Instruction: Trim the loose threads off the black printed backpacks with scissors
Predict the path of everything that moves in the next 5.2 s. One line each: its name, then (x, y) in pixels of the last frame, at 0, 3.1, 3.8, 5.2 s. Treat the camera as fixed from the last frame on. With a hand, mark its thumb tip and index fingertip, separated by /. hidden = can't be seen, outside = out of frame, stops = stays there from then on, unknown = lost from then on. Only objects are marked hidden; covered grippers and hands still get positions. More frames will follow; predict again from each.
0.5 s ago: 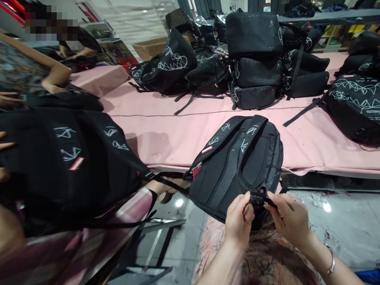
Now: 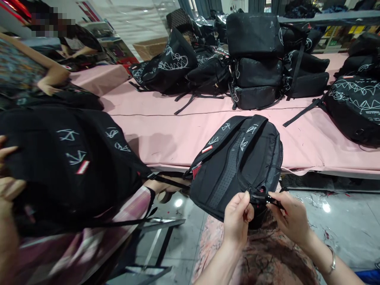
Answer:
red-handled thread snips: (274, 202) (245, 204) (246, 194) hidden
black printed backpack: (239, 166) (212, 173) (219, 170) (227, 178)
left hand: (249, 193)/(247, 206) (189, 204)/(202, 200) (205, 204)/(206, 224) (191, 223)/(209, 227)
right hand: (272, 205)/(268, 196) (239, 208)/(238, 197) (236, 195)/(234, 187) unknown

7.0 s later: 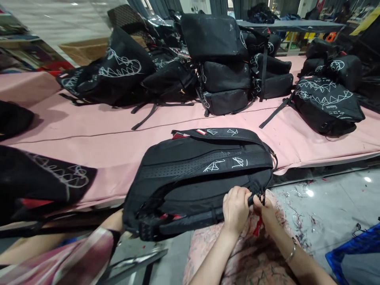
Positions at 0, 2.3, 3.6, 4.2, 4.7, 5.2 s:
red-handled thread snips: (260, 215) (285, 157) hidden (182, 171) (311, 84) (236, 95)
black printed backpack: (199, 182) (162, 171) (120, 212) (178, 153) (133, 140) (175, 150)
left hand: (247, 193)/(249, 196) (57, 138)/outside unknown
right hand: (253, 197)/(256, 204) (275, 163)/(274, 138) unknown

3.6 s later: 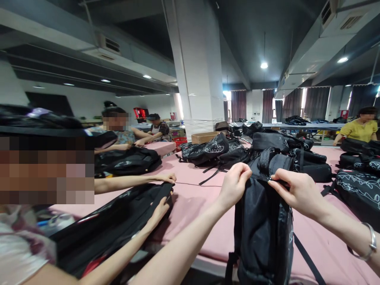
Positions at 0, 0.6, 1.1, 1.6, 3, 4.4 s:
red-handled thread snips: (279, 184) (273, 217) (339, 184) (294, 185) (285, 180) (289, 186)
black printed backpack: (265, 222) (270, 208) (261, 198) (262, 207) (260, 210) (269, 214)
left hand: (248, 170)/(248, 178) (242, 170)/(248, 174) (272, 210)/(278, 196) (239, 173)/(239, 160) (260, 173)/(262, 174) (256, 160)/(256, 168)
right hand: (271, 182)/(275, 184) (276, 214)/(269, 197) (329, 183)/(325, 178) (291, 186)/(290, 171) (278, 182)/(277, 181) (287, 190)/(283, 185)

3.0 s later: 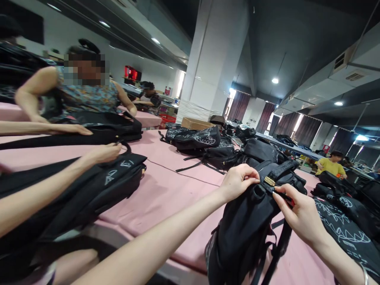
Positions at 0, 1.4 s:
red-handled thread snips: (284, 196) (287, 203)
black printed backpack: (249, 222) (261, 228)
left hand: (258, 181)/(259, 182) (261, 166)/(256, 174)
right hand: (277, 196)/(275, 194) (285, 207)/(281, 200)

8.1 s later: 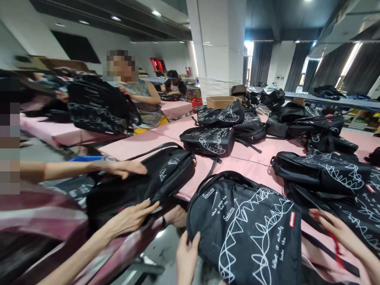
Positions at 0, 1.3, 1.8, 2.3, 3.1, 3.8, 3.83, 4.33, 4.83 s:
red-handled thread snips: (330, 230) (329, 269) outside outside outside outside outside outside outside
black printed backpack: (246, 230) (270, 220) (253, 178) (233, 127) stops
black printed backpack: (321, 170) (321, 170) (321, 170) (321, 170) (313, 171) (262, 179) (262, 179) (271, 178) (270, 182)
black printed backpack: (338, 207) (338, 207) (338, 207) (338, 207) (338, 207) (331, 229) (333, 230) (337, 229) (351, 231)
left hand: (203, 230)/(198, 228) (238, 223)/(239, 224) unknown
right hand: (320, 221)/(314, 213) (326, 259)/(319, 250) (351, 282)/(336, 273) (357, 281)/(345, 277) outside outside outside outside/(372, 273) (338, 265)/(328, 261)

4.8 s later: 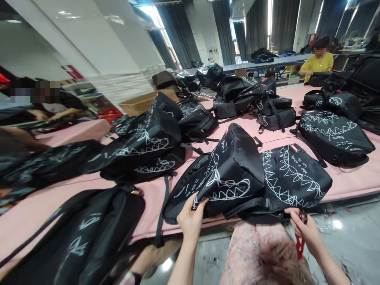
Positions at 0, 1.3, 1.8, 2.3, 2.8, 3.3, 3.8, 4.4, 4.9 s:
red-handled thread snips: (301, 226) (270, 211) (253, 203) (244, 211) (250, 213) (247, 212) (243, 208) (238, 222) (237, 221)
black printed backpack: (217, 178) (184, 119) (225, 165) (212, 189) (210, 193) (208, 192) (205, 193) (203, 214) (199, 220)
left hand: (203, 198)/(198, 193) (140, 158)/(143, 160) (233, 197)/(237, 198) (207, 224)/(209, 214) (235, 210)/(235, 210) (229, 208)/(233, 209) (221, 198)/(230, 197) (209, 226)/(223, 219) (218, 239)/(227, 231)
right hand: (290, 212)/(286, 210) (265, 202)/(254, 186) (243, 195)/(247, 181) (234, 205)/(239, 195) (242, 209)/(246, 200) (240, 207)/(244, 202) (234, 205)/(239, 201) (232, 228)/(232, 225) (248, 224)/(234, 216)

